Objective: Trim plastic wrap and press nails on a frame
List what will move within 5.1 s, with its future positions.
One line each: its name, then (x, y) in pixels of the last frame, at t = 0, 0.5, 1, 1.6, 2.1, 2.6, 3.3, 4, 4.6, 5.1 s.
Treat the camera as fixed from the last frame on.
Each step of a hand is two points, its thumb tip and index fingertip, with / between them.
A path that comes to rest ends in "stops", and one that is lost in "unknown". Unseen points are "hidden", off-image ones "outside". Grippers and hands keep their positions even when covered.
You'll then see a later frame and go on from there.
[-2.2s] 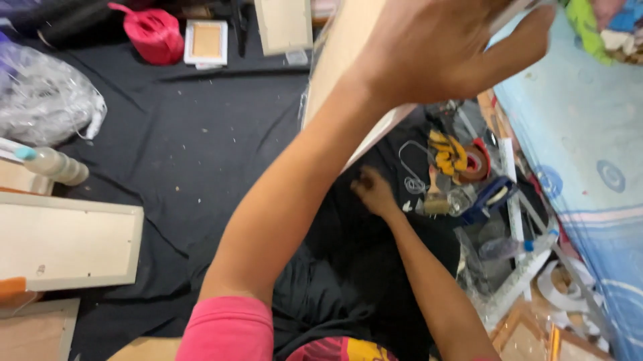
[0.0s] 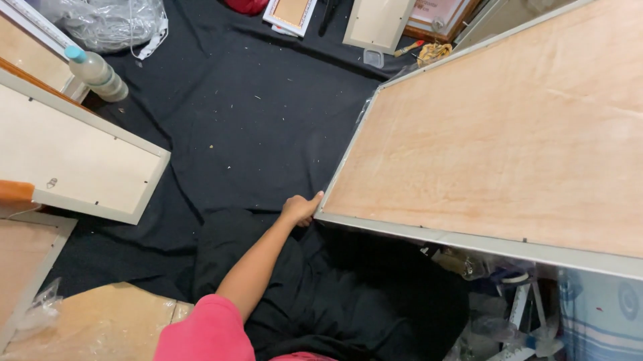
large plastic-wrapped picture frame with plywood back: (502, 150) (493, 124) (414, 159) (331, 150) (326, 138) (310, 156) stops
wide paintbrush with red-tipped handle: (452, 262) (452, 262) (452, 262) (452, 262) (452, 262) (454, 239) (460, 238) (455, 244) (445, 239) (441, 239)
left hand: (324, 193)/(310, 212) (329, 171)/(322, 185) (257, 158)/(238, 169) (213, 154)/(189, 165) (211, 155)/(183, 161) (312, 181)/(304, 159) (351, 207)/(351, 188) (387, 243)/(402, 230) (386, 246)/(402, 237) (388, 248)/(403, 238)

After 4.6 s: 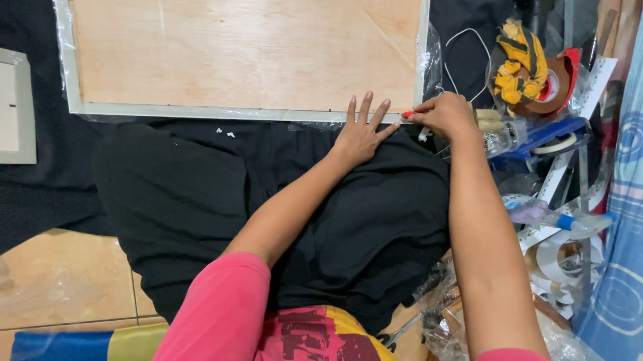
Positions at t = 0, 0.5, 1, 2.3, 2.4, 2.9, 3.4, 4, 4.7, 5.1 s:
wide paintbrush with red-tipped handle: (454, 118) (449, 118) (452, 113) (320, 105) (316, 106) (311, 111) (310, 104) (226, 102) (236, 106) (208, 97)
left hand: (377, 140)/(398, 124) (379, 142)/(399, 126) (364, 141)/(383, 110) (308, 161)/(280, 117) (310, 161)/(282, 117) (322, 155)/(295, 117) (251, 123)/(225, 84) (162, 136)/(150, 112) (154, 132)/(152, 112) (69, 106)/(71, 106)
right hand: (410, 117)/(416, 111) (409, 115)/(412, 111) (406, 114)/(410, 111) (284, 111)/(288, 105) (282, 111)/(286, 105) (280, 112)/(285, 107) (282, 106)/(288, 111) (200, 109)/(205, 104) (205, 107)/(220, 103) (180, 99)/(198, 102)

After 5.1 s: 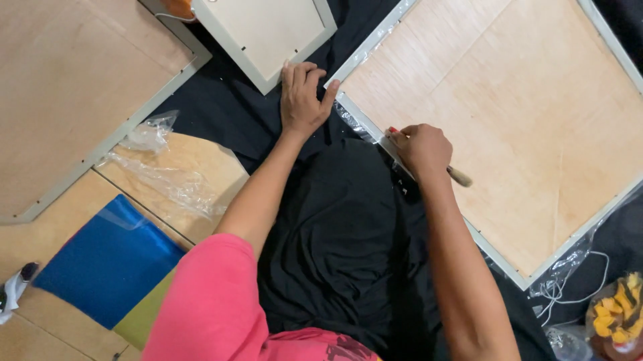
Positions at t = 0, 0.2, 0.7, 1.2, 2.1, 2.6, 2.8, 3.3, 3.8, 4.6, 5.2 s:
wide paintbrush with red-tipped handle: (434, 160) (401, 132) (393, 126) (386, 124) (448, 131) (525, 257) (529, 254) (526, 241) (493, 206) (395, 63) (393, 87)
left hand: (337, 82)/(325, 75) (341, 86)/(322, 87) (340, 84)/(323, 85) (338, 83)/(322, 84) (342, 86)/(323, 86) (335, 71)/(317, 53) (386, 82)/(363, 52) (404, 88)/(386, 71) (339, 81)/(323, 82) (332, 78)/(320, 93) (332, 79)/(321, 91)
right hand: (396, 132)/(398, 140) (365, 111)/(371, 106) (353, 103)/(358, 99) (349, 98)/(354, 98) (424, 96)/(427, 101) (528, 226)/(516, 219) (540, 222)/(524, 218) (533, 212)/(520, 208) (453, 186)/(456, 182) (354, 81)/(345, 83) (355, 95)/(346, 85)

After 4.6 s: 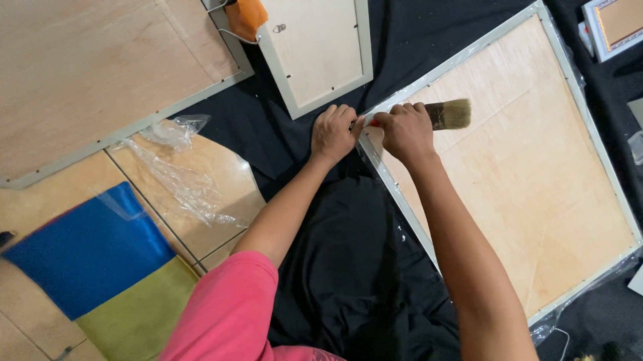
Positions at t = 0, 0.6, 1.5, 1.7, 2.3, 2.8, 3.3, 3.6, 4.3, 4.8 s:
wide paintbrush with red-tipped handle: (424, 116) (417, 137) (524, 316) (519, 306) (501, 293) outside outside outside outside outside
left hand: (366, 116)/(351, 126) (365, 116)/(352, 124) (435, 124)/(420, 108) (498, 212)/(497, 184) (474, 238)/(480, 197) (488, 304)/(518, 287) (520, 327)/(532, 309) (506, 355)/(525, 342) (494, 335)/(519, 324) (485, 331)/(512, 317)
right hand: (382, 122)/(374, 122) (380, 135)/(374, 124) (519, 283)/(522, 275) (509, 272)/(515, 264) (498, 272)/(510, 255) (608, 360)/(614, 356) (611, 359)/(605, 352) (605, 355)/(597, 347) outside/(514, 356) (486, 351)/(492, 340)

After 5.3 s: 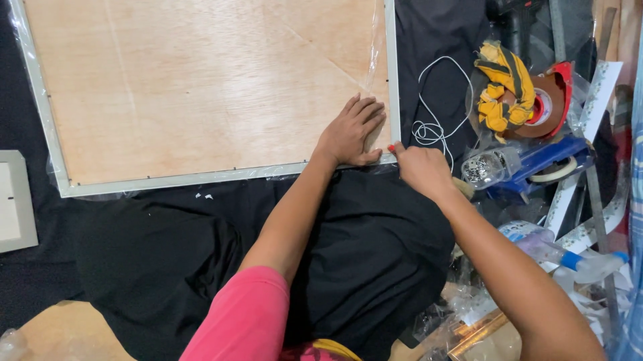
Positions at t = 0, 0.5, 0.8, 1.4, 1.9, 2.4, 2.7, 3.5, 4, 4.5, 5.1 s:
wide paintbrush with red-tipped handle: (434, 172) (452, 66) (411, 44) (413, 46) (415, 45) (410, 43) outside outside outside outside outside
left hand: (382, 154)/(387, 114) (385, 140)/(380, 104) (384, 122)/(374, 92) (358, 4)/(352, 6) (356, 12)/outside (356, 12)/outside (356, 9)/outside (371, 5)/outside outside outside outside
right hand: (402, 161)/(396, 146) (434, 38)/(435, 24) (414, 1)/(406, 11) (398, 20)/(400, 20) (392, 20)/(393, 23) (381, 34)/(381, 38) outside outside unknown

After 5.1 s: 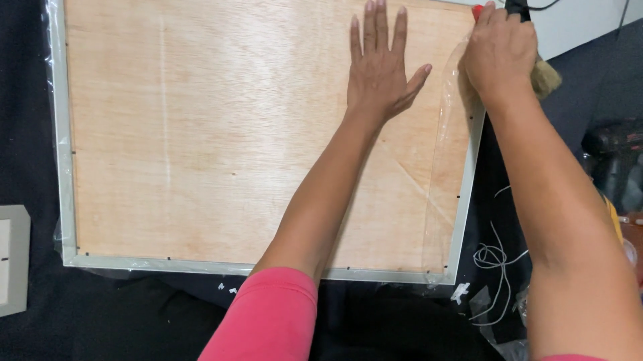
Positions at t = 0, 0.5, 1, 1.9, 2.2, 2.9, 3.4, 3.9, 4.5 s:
wide paintbrush with red-tipped handle: (517, 52) (495, 39) (468, 24) outside outside outside outside outside outside
left hand: (430, 62)/(402, 8) (426, 63)/(393, 12) (419, 71)/(394, 16) (312, 63)/(284, 7) (310, 63)/(283, 7) (217, 46)/outside (215, 42)/outside (216, 43)/outside (217, 44)/outside

